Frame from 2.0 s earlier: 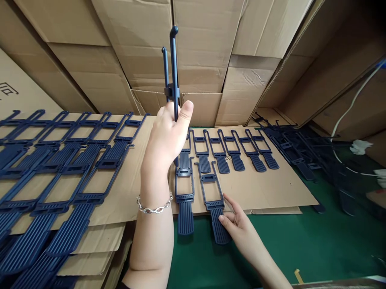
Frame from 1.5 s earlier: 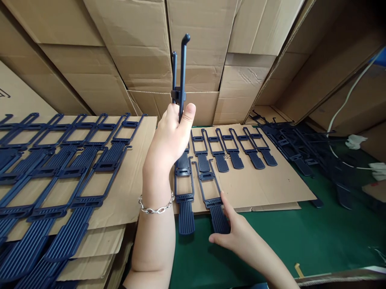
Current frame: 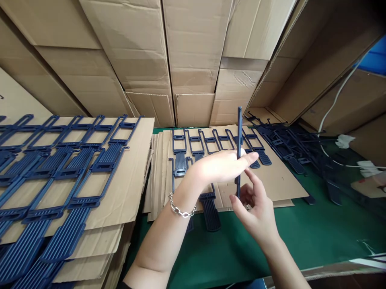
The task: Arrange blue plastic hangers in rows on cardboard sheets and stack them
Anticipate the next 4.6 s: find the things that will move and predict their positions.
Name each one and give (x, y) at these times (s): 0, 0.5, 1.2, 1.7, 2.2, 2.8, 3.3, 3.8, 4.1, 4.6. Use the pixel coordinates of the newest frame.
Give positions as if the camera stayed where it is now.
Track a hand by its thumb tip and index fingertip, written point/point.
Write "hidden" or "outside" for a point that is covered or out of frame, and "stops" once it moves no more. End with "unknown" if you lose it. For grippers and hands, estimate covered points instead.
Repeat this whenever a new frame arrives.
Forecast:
blue plastic hanger: (239, 157) (237, 201) (229, 200) stops
bunch of blue plastic hangers: hidden hidden hidden hidden (289, 140) (288, 139) (301, 119) (252, 122) (240, 123) (233, 131)
left hand: (261, 152)/(247, 170) (193, 134)/(189, 143) (197, 136)/(192, 143) (199, 137)/(192, 150) (210, 128)/(199, 141) (209, 131)/(205, 140) (213, 135)/(210, 143) (214, 136)/(223, 95) (204, 131)/(208, 109) (203, 137)/(204, 132)
right hand: (232, 195)/(242, 170) (240, 216)/(239, 195) (231, 215)/(233, 197) (228, 205)/(240, 182) (282, 141)/(298, 133) (287, 140)/(295, 135) (305, 124)/(315, 113) (266, 132)/(258, 112) (260, 134)/(245, 111) (248, 141)/(234, 122)

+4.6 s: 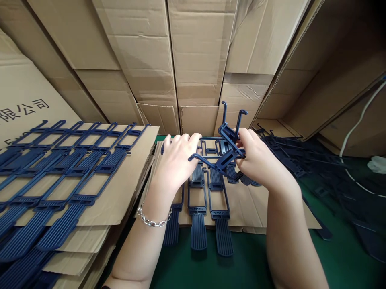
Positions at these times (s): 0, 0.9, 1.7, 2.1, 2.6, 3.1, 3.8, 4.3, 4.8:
bunch of blue plastic hangers: (226, 146) (215, 159) (202, 138) (213, 139) (228, 136) (213, 145) (187, 135) (214, 132) (213, 137)
left hand: (195, 149)/(198, 145) (209, 169)/(216, 143) (206, 159)/(200, 136) (214, 161)/(220, 140) (209, 153)/(215, 149) (199, 126)/(213, 132) (203, 129)/(194, 123) (227, 151)/(214, 134) (230, 147)/(214, 132)
right hand: (242, 157)/(228, 137) (236, 155)/(212, 150) (247, 129)/(238, 122) (224, 144)/(226, 147) (251, 127)/(250, 120) (223, 138)/(222, 123) (226, 150)/(220, 137) (229, 145)/(232, 148) (233, 135)/(232, 132)

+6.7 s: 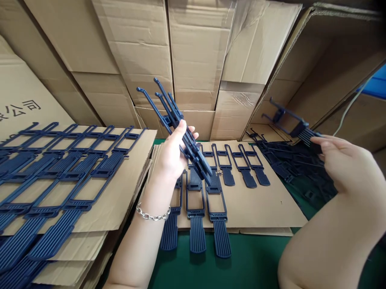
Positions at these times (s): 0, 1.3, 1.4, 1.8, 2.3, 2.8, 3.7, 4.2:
bunch of blue plastic hangers: (182, 138) (167, 134) (166, 135) (163, 139) (168, 139) (197, 150) (198, 140) (201, 141)
blue plastic hanger: hidden hidden hidden hidden (289, 159) (312, 156) (228, 155) (222, 157)
left hand: (183, 117)/(189, 125) (152, 120)/(165, 121) (149, 120)/(166, 122) (146, 120)/(160, 125) (155, 120)/(166, 126) (190, 126)/(203, 131) (218, 143)/(206, 133) (218, 147)/(215, 136)

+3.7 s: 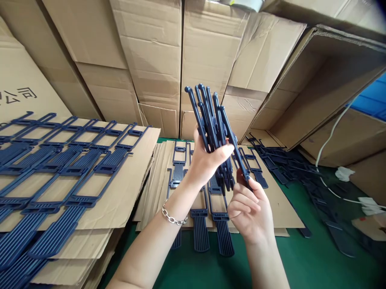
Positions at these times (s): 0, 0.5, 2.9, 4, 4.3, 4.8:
bunch of blue plastic hangers: (212, 140) (215, 141) (186, 141) (190, 147) (202, 154) (207, 158)
blue plastic hanger: hidden hidden (289, 147) (295, 142) (298, 139) (245, 150)
blue plastic hanger: hidden hidden hidden hidden (271, 134) (217, 141)
left hand: (233, 144)/(219, 134) (239, 147)/(232, 137) (170, 121)/(181, 126) (176, 125)/(185, 130) (190, 127)/(199, 134) (203, 130)/(212, 137)
right hand: (249, 181)/(254, 193) (244, 183)/(254, 202) (286, 158)/(283, 157) unknown

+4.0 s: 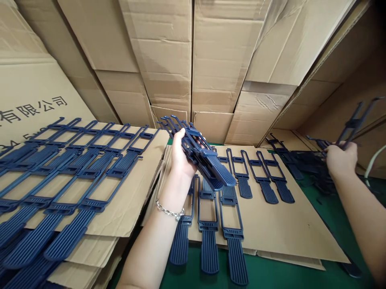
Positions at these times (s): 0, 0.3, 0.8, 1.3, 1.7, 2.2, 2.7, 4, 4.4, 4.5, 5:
bunch of blue plastic hangers: (199, 153) (212, 161) (218, 166) (224, 167) (224, 162) (234, 160) (231, 162) (206, 148) (197, 145) (196, 146) (191, 142)
blue plastic hanger: (341, 152) (356, 153) (267, 173) (257, 169) (273, 178) (292, 171) (274, 174) hidden (299, 181) (300, 184) (283, 219)
blue plastic hanger: hidden (303, 140) (231, 149) hidden hidden hidden hidden (211, 118) (195, 115) (194, 115) (184, 114)
left hand: (183, 128)/(194, 133) (199, 131)/(210, 138) (213, 135)/(224, 143) (225, 137)/(228, 148) (215, 129)/(227, 147) (235, 144)/(237, 150) (235, 143)/(244, 155) (210, 132)/(209, 134) (196, 127)/(195, 130) (195, 126)/(194, 129) (187, 122)/(186, 127)

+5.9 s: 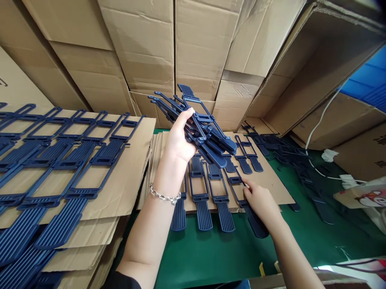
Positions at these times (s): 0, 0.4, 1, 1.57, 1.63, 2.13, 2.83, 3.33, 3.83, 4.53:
bunch of blue plastic hangers: (200, 130) (208, 136) (208, 137) (211, 136) (214, 138) (233, 147) (223, 139) (200, 129) (193, 126) (194, 127)
blue plastic hanger: (193, 100) (200, 105) (202, 109) (216, 104) (223, 105) (266, 133) (270, 162) (273, 191) (262, 197) (260, 197)
left hand: (193, 107)/(194, 112) (201, 110)/(202, 114) (204, 113)/(204, 117) (218, 119)/(217, 123) (224, 123)/(222, 127) (249, 158)/(250, 150) (240, 143)/(237, 142) (213, 125)/(212, 125) (204, 118)/(203, 120) (204, 119)/(203, 121)
right hand: (246, 186)/(241, 179) (243, 182)/(239, 175) (243, 185)/(239, 176) (246, 177)/(245, 171) (250, 173)/(249, 168) (264, 148)/(262, 126) (250, 171)/(268, 153) (261, 187)/(273, 178) (255, 192)/(266, 185) (251, 192)/(262, 186)

